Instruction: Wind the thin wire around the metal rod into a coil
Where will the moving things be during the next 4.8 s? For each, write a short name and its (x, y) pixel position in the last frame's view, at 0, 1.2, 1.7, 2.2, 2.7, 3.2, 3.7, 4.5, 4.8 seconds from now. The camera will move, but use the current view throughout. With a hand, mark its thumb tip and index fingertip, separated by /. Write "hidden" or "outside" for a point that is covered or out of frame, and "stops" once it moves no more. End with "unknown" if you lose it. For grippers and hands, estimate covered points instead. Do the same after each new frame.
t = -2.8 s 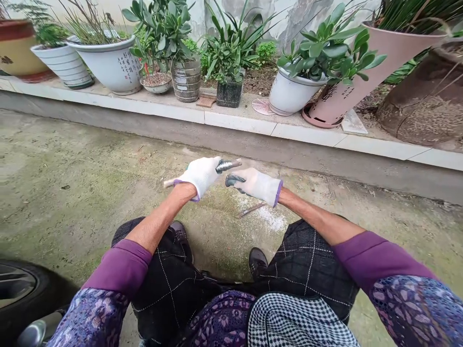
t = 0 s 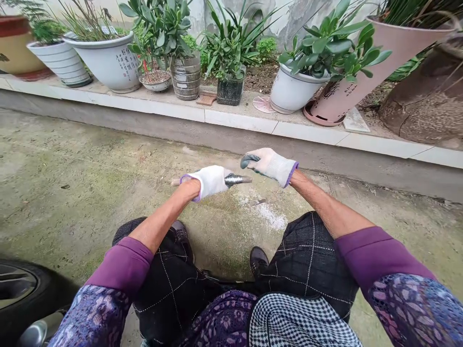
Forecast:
metal rod with wire coil: hidden (205, 161) (137, 143) (155, 158) (198, 163) (222, 160) (224, 171) (232, 162) (226, 169)
thin silver wire: (234, 179) (209, 134) (118, 116) (152, 132) (207, 139) (234, 148) (237, 147) (240, 151) (238, 144)
right hand: (246, 166)/(242, 169) (244, 160)/(239, 161) (286, 154)/(281, 157) unknown

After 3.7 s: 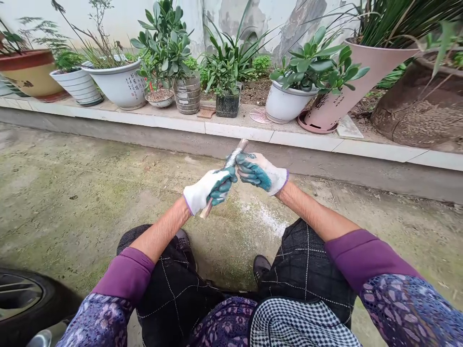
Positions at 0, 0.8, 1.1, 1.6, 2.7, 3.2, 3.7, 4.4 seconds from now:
metal rod with wire coil: (224, 178) (230, 170) (225, 176) (222, 189) (211, 179) (219, 184) (216, 191) (209, 178)
thin silver wire: (234, 156) (237, 160) (235, 154) (234, 188) (222, 176) (232, 181) (230, 194) (221, 174)
left hand: (234, 172)/(234, 181) (240, 181)/(234, 181) (236, 171)/(235, 179) (221, 194)/(221, 191) (208, 182)/(209, 181) (222, 187)/(223, 186) (211, 192)/(215, 193) (207, 179)/(210, 178)
right hand: (237, 161)/(244, 164) (229, 166)/(237, 167) (234, 163)/(239, 168) (250, 178)/(247, 180) (231, 194)/(230, 199) (241, 179)/(238, 182) (237, 185)/(235, 189) (226, 189)/(225, 193)

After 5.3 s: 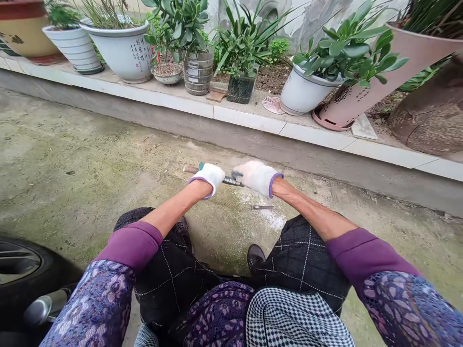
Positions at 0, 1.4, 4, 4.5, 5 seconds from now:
metal rod with wire coil: (218, 178) (215, 168) hidden (130, 146) (182, 153)
thin silver wire: (231, 181) (228, 167) (246, 155) (217, 142) (192, 127)
left hand: (215, 180)/(217, 181) (211, 169)/(213, 170) unknown
right hand: (238, 175)/(238, 179) (242, 171)/(242, 176) (310, 136)/(310, 146) (321, 146)/(319, 152) (285, 153)/(279, 150)

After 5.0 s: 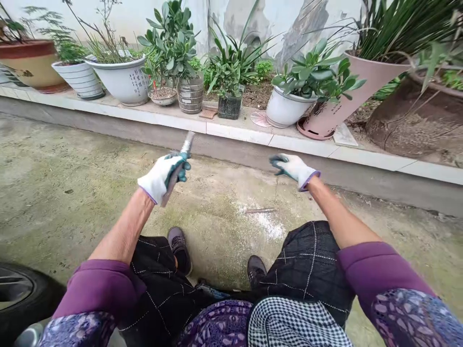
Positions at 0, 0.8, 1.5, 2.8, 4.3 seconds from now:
metal rod with wire coil: (178, 169) (208, 176) (217, 189) (208, 185) (214, 188)
thin silver wire: (187, 146) (224, 157) (236, 169) (231, 189) (233, 188)
left hand: (188, 157)/(190, 157) (221, 163)/(226, 171) (234, 178)/(240, 186) (225, 195)/(227, 188) (228, 195)/(228, 188)
right hand: (274, 164)/(269, 162) (235, 159)/(233, 163) (232, 173)/(229, 177) (244, 173)/(240, 176) (243, 174)/(238, 178)

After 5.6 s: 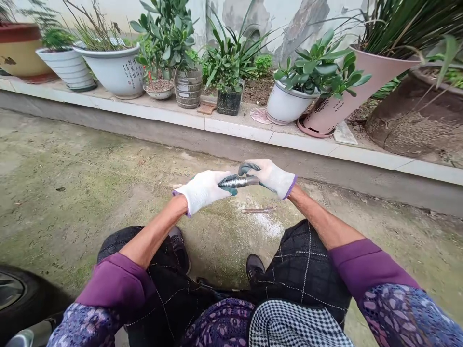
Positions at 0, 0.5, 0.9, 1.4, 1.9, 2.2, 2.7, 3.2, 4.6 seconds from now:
metal rod with wire coil: (218, 183) (214, 177) (205, 178) (204, 179) (204, 174) (212, 177) (214, 181) (203, 175) (212, 177)
short brown rod at wire end: (258, 210) (258, 210) (238, 224) (248, 208) (248, 210) (239, 205) (246, 221) (234, 201) (247, 195)
thin silver wire: (235, 182) (231, 175) (226, 180) (228, 180) (228, 175) (230, 172) (234, 182) (227, 180) (229, 173)
left hand: (232, 190)/(234, 178) (229, 187)/(232, 174) (224, 187)/(224, 181) (224, 189)/(224, 182) (223, 183)/(224, 175) (228, 182)/(230, 169) (229, 190)/(232, 181) (219, 185)/(222, 178) (226, 185)/(232, 173)
right hand: (246, 172)/(241, 175) (246, 170)/(240, 173) (241, 175)/(238, 179) (245, 172)/(241, 175) (244, 173)/(241, 177) (236, 175)/(236, 181) (246, 170)/(242, 173) (242, 174)/(237, 179) (237, 171)/(235, 174)

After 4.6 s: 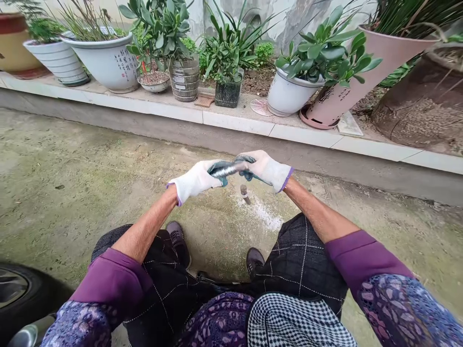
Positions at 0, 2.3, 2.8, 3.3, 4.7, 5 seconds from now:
metal rod with wire coil: (211, 174) (107, 173) (103, 181) (164, 169) (204, 188) (204, 177)
short brown rod at wire end: (245, 194) (345, 207) (315, 206) (291, 205) hidden hidden
thin silver wire: (228, 170) (218, 176) (231, 199) (159, 139) (225, 180) (220, 171)
left hand: (224, 183)/(231, 169) (91, 164)/(88, 165) (87, 170)/(83, 173) (167, 146)/(166, 142) (226, 190)/(221, 187) (223, 183)/(222, 180)
right hand: (236, 168)/(233, 171) (327, 192)/(322, 185) unknown

